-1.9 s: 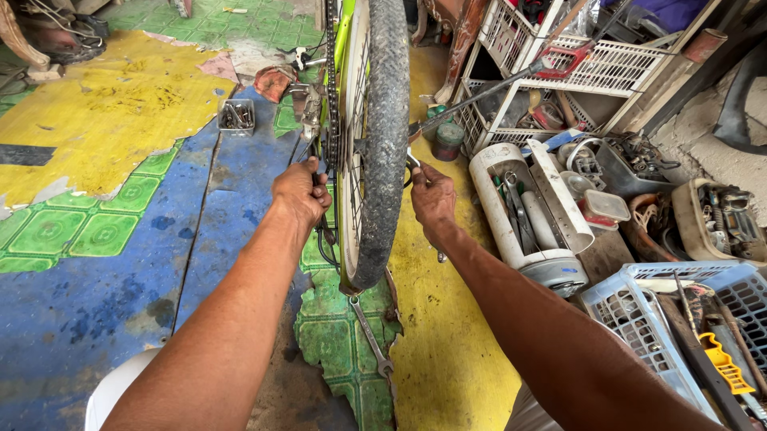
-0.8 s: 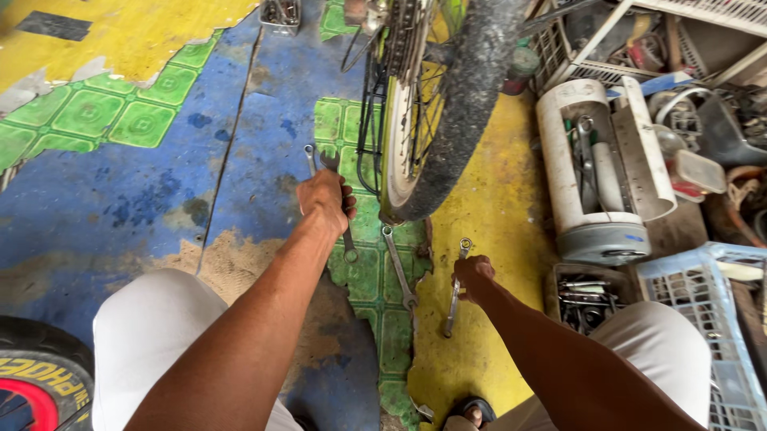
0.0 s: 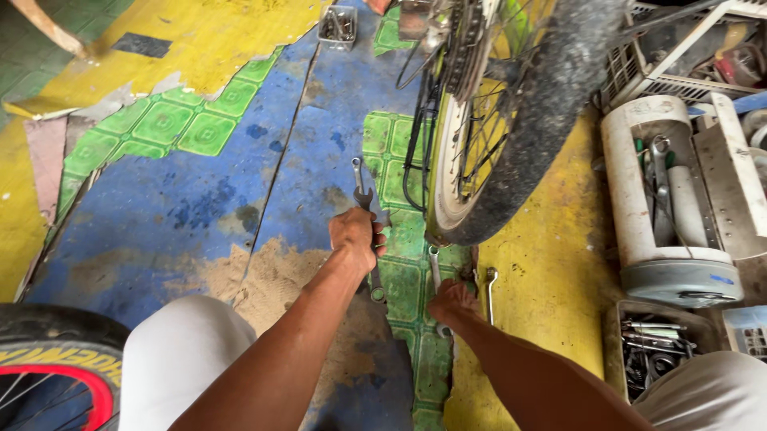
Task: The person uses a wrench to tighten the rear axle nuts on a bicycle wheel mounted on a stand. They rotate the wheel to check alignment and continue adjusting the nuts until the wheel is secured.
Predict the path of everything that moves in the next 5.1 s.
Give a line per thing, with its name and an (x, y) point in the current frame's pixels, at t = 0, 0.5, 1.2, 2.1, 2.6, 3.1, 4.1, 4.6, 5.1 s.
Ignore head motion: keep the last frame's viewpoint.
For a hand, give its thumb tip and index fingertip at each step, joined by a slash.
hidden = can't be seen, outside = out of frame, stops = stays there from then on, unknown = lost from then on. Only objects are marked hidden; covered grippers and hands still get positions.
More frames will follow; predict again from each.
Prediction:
dark combination wrench: (369, 243) (385, 235) (422, 196) (436, 195) (437, 195) (431, 201) (416, 120) (430, 91) (426, 87)
silver combination wrench: (437, 287) (473, 262) (525, 226) (518, 187) (529, 167) hidden hidden hidden hidden
left hand: (364, 214)/(373, 217) (380, 206)/(390, 210) (441, 141)/(441, 161) (461, 152)/(452, 174) (459, 159)/(461, 172) (459, 164)/(458, 175) (418, 120)/(419, 107) (434, 103)/(431, 90) (435, 87)/(437, 74)
right hand: (431, 299)/(444, 288) (448, 271)/(446, 271) (507, 228)/(513, 231) (505, 141)/(497, 138) (528, 124)/(512, 128) (495, 146)/(488, 145) (550, 132)/(526, 133) (546, 122)/(542, 137) (544, 125)/(533, 139)

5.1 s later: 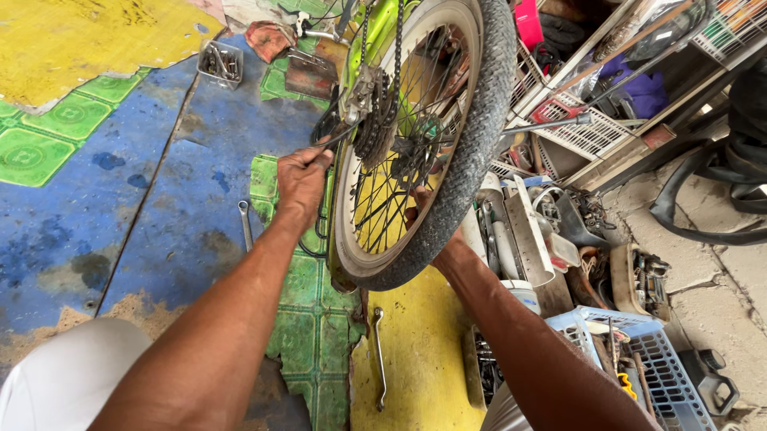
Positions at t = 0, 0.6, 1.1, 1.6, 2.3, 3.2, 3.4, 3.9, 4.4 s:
dark combination wrench: (326, 145) (327, 138) (322, 142) (322, 141) (323, 155) (295, 173) (295, 174) (319, 220) (335, 249)
left hand: (335, 146)/(336, 135) (335, 140)/(337, 116) (333, 142)/(340, 138) (330, 153)/(330, 143) (328, 132)/(328, 133) (303, 137)/(302, 138) (304, 139)/(304, 140) (347, 172)/(347, 189) (377, 194)/(359, 223)
right hand: (418, 187)/(408, 196) (414, 187)/(407, 200) (411, 186)/(407, 202) (434, 188)/(410, 192) (404, 199)/(394, 201) (384, 199)/(375, 197) (384, 190)/(370, 188) (386, 203)/(374, 199) (379, 269)/(375, 277)

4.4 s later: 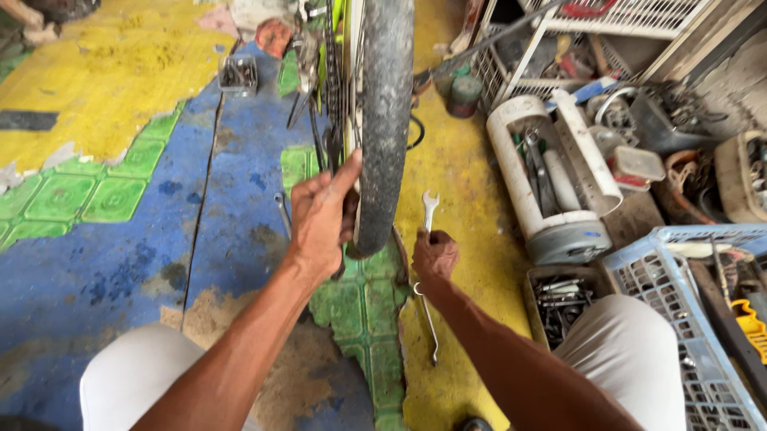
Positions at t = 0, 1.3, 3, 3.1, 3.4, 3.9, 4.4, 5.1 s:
dark combination wrench: (331, 221) (230, 199) (288, 136) (291, 118) (325, 92) (363, 67) (353, 48) outside
silver combination wrench: (428, 230) (430, 293) stops
silver combination wrench: (285, 218) (285, 218) (428, 296) (448, 238) (437, 169) (418, 184) (406, 181) (410, 178)
bicycle rear wheel with knobby tire: (380, 114) (380, 114) (380, 114) (380, 114) (380, 86) stops
left hand: (357, 158)/(350, 191) (242, 168)/(260, 185) (319, 119)/(322, 138) (331, 101)/(328, 122) (371, 70)/(350, 98) (404, 51)/(385, 76) (395, 42)/(388, 77) outside/(376, 49)
right hand: (424, 230)/(422, 238) (367, 292)/(375, 294) (425, 260)/(434, 268) (448, 211)/(441, 217) (439, 136)/(433, 163) (414, 165)/(409, 168) (403, 150)/(395, 144) (398, 145)/(394, 146)

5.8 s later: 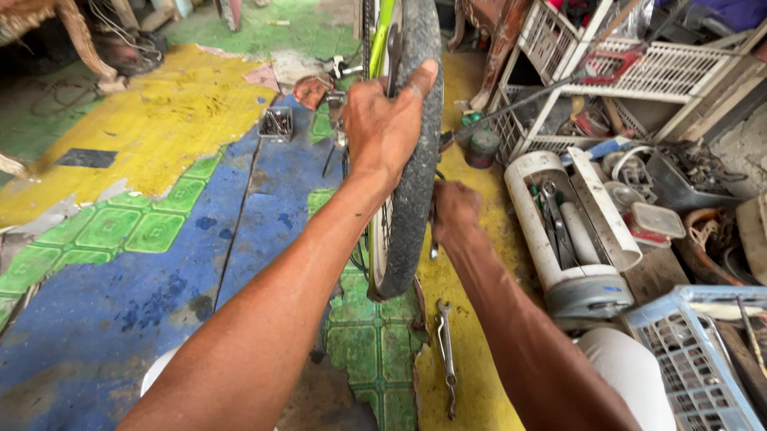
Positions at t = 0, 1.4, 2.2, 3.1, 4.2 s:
silver combination wrench: (434, 221) hidden hidden (465, 205) (465, 202)
left hand: (431, 65)/(399, 97) (437, 63)/(412, 102) (438, 67)/(398, 95) (439, 67)/(390, 85) (429, 72)/(400, 97)
right hand: (438, 185)/(432, 185) (425, 196)/(425, 197) (433, 187)/(432, 196) (460, 166)/(449, 177) (462, 181)/(451, 187)

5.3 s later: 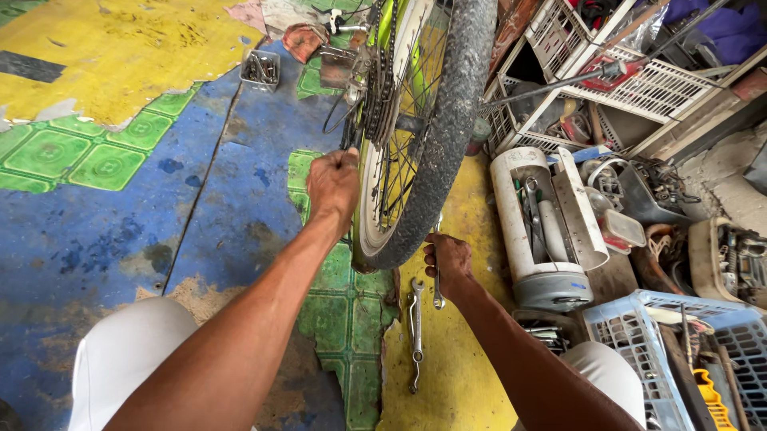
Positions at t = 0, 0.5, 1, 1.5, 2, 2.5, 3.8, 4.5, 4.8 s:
dark combination wrench: (346, 144) (341, 170) (376, 261) (461, 231) hidden hidden (423, 244) (425, 239) (426, 237)
silver combination wrench: (437, 263) (427, 283) (438, 295) (479, 319) (486, 243) (437, 273) (424, 244) (412, 236) (430, 232)
bicycle rear wheel with knobby tire: (422, 126) (422, 126) (422, 126) (422, 126) (422, 126) (430, 103) (426, 127) (428, 122) (427, 120)
left hand: (352, 156)/(361, 167) (354, 173)/(360, 192) (387, 264)/(381, 261) (467, 227)/(471, 239) (492, 221)/(473, 181) (493, 130)/(434, 48) (460, 131)/(423, 64) (462, 138)/(424, 70) (457, 144)/(426, 79)
right hand: (433, 237)/(425, 240) (421, 258)/(416, 260) (422, 261)/(414, 273) (469, 289)/(468, 298) (459, 246)/(446, 242) (426, 237)/(418, 227) (411, 211)/(410, 208) (406, 202)/(406, 205) (415, 194)/(420, 200)

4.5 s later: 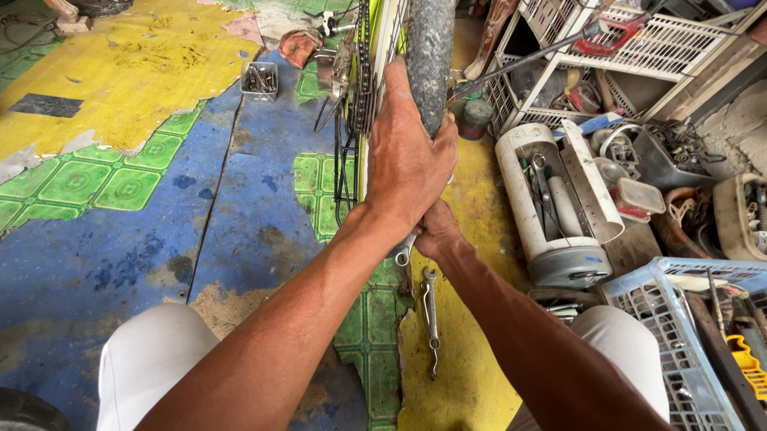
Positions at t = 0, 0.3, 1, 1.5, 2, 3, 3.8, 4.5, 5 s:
dark combination wrench: (432, 227) (432, 224) (436, 214) (444, 214) (435, 221) (425, 266) (411, 320) (400, 321) hidden
silver combination wrench: (419, 225) (436, 220) (442, 207) (447, 208) (438, 216) (431, 255) (420, 331) (424, 335) (370, 309)
left hand: (448, 120)/(400, 57) (445, 126)/(405, 66) (444, 123)/(402, 64) (442, 135)/(405, 72) (441, 137)/(405, 75) (458, 128)/(414, 81) (424, 140)/(394, 124) (343, 175)/(340, 185) (332, 222)/(321, 225)
right hand: (411, 192)/(410, 196) (417, 183)/(422, 188) (421, 165)/(425, 172) (424, 160)/(424, 169) (420, 176)/(419, 185) (423, 220)/(413, 223) (404, 309)/(402, 315) (410, 319)/(407, 326) (361, 293)/(352, 295)

